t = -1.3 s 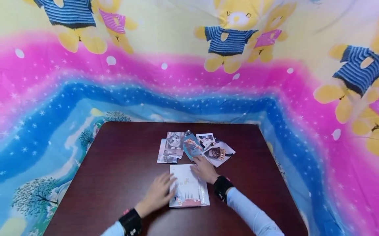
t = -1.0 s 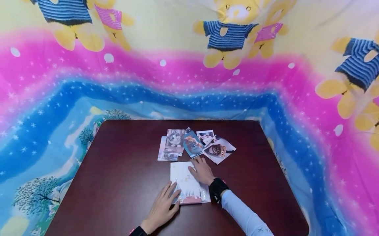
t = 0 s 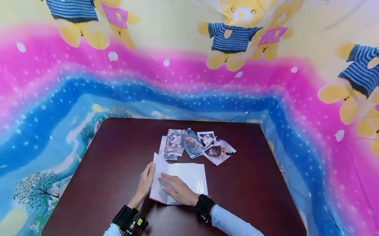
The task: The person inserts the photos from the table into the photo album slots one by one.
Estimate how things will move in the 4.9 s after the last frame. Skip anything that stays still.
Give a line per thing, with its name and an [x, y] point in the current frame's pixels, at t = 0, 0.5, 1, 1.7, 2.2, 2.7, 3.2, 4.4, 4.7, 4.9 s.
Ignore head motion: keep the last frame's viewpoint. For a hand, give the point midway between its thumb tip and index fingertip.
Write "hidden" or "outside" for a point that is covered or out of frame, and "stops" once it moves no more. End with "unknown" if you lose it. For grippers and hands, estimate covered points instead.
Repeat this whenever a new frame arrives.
grey and white cat photo: [175, 141] [175, 141] [175, 141] [175, 141] [175, 141] [175, 141] [176, 140] [171, 161] [173, 169] [174, 173]
left hand: [156, 164] [144, 172] [151, 177] [157, 162] [170, 147] [168, 147] [166, 144] [162, 170] [164, 176] [165, 173]
right hand: [162, 183] [178, 185] [186, 184] [186, 184] [186, 185] [186, 185] [186, 185] [181, 163] [183, 171] [184, 177]

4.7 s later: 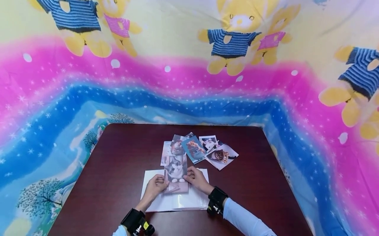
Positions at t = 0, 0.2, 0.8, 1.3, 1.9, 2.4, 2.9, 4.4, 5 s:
grey and white cat photo: [176, 174] [177, 178] [183, 181] [191, 160] [188, 151] [189, 150] [189, 153] [185, 167] [185, 175]
left hand: [167, 181] [167, 178] [173, 177] [178, 179] [188, 185] [188, 185] [188, 185] [191, 203] [191, 203]
right hand: [185, 175] [187, 181] [190, 174] [198, 156] [196, 149] [196, 149] [197, 152] [191, 153] [189, 159]

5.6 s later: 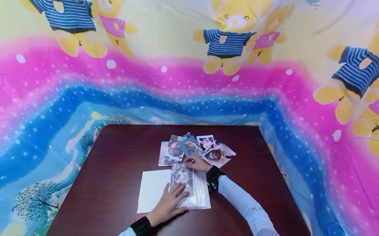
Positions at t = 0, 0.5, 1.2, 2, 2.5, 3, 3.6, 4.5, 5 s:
grey and white cat photo: [182, 180] [182, 183] [185, 184] [177, 185] [165, 185] hidden hidden hidden hidden
left hand: [189, 202] [189, 201] [190, 201] [176, 173] [166, 169] [153, 175] [153, 180] [182, 187] [182, 188]
right hand: [185, 164] [184, 169] [187, 168] [181, 172] [166, 182] [159, 195] [163, 195] [194, 160] [198, 151]

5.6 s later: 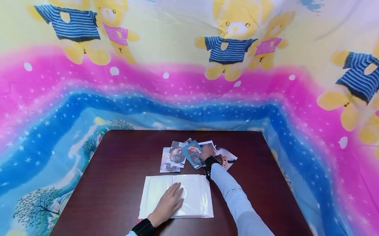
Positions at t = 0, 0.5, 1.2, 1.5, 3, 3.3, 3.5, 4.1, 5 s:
teal photo of orange animal: [194, 154] [191, 151] [189, 156] [184, 165] [192, 158] [188, 156] [185, 155] [186, 160] [190, 159]
left hand: [183, 195] [183, 194] [177, 179] [174, 171] [186, 190] stops
right hand: [202, 153] [199, 147] [197, 154] [193, 165] [201, 150] [195, 147] [193, 147] [195, 150] [198, 150]

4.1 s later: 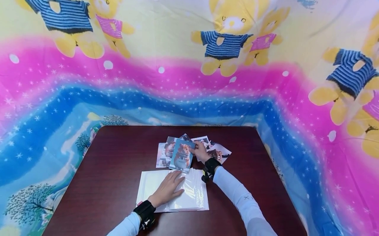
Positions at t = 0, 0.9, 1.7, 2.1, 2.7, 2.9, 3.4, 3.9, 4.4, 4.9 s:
teal photo of orange animal: [182, 155] [186, 154] [184, 158] [183, 161] [182, 168] [182, 170] [182, 172] [182, 176] stops
left hand: [184, 184] [184, 184] [184, 183] [187, 188] [190, 198] stops
right hand: [190, 146] [194, 146] [188, 146] [186, 148] [186, 154] [186, 156] [185, 158] [184, 162] [184, 165] [184, 166]

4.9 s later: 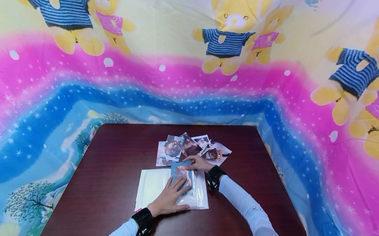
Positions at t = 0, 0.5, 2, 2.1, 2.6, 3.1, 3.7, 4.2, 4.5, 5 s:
left hand: [190, 196] [190, 197] [182, 176] [178, 171] [157, 166] [150, 175] [151, 177] [158, 175] [172, 179] [181, 190]
right hand: [184, 165] [185, 167] [182, 161] [179, 163] [163, 184] [160, 193] [161, 192] [174, 166] [183, 151] [182, 147]

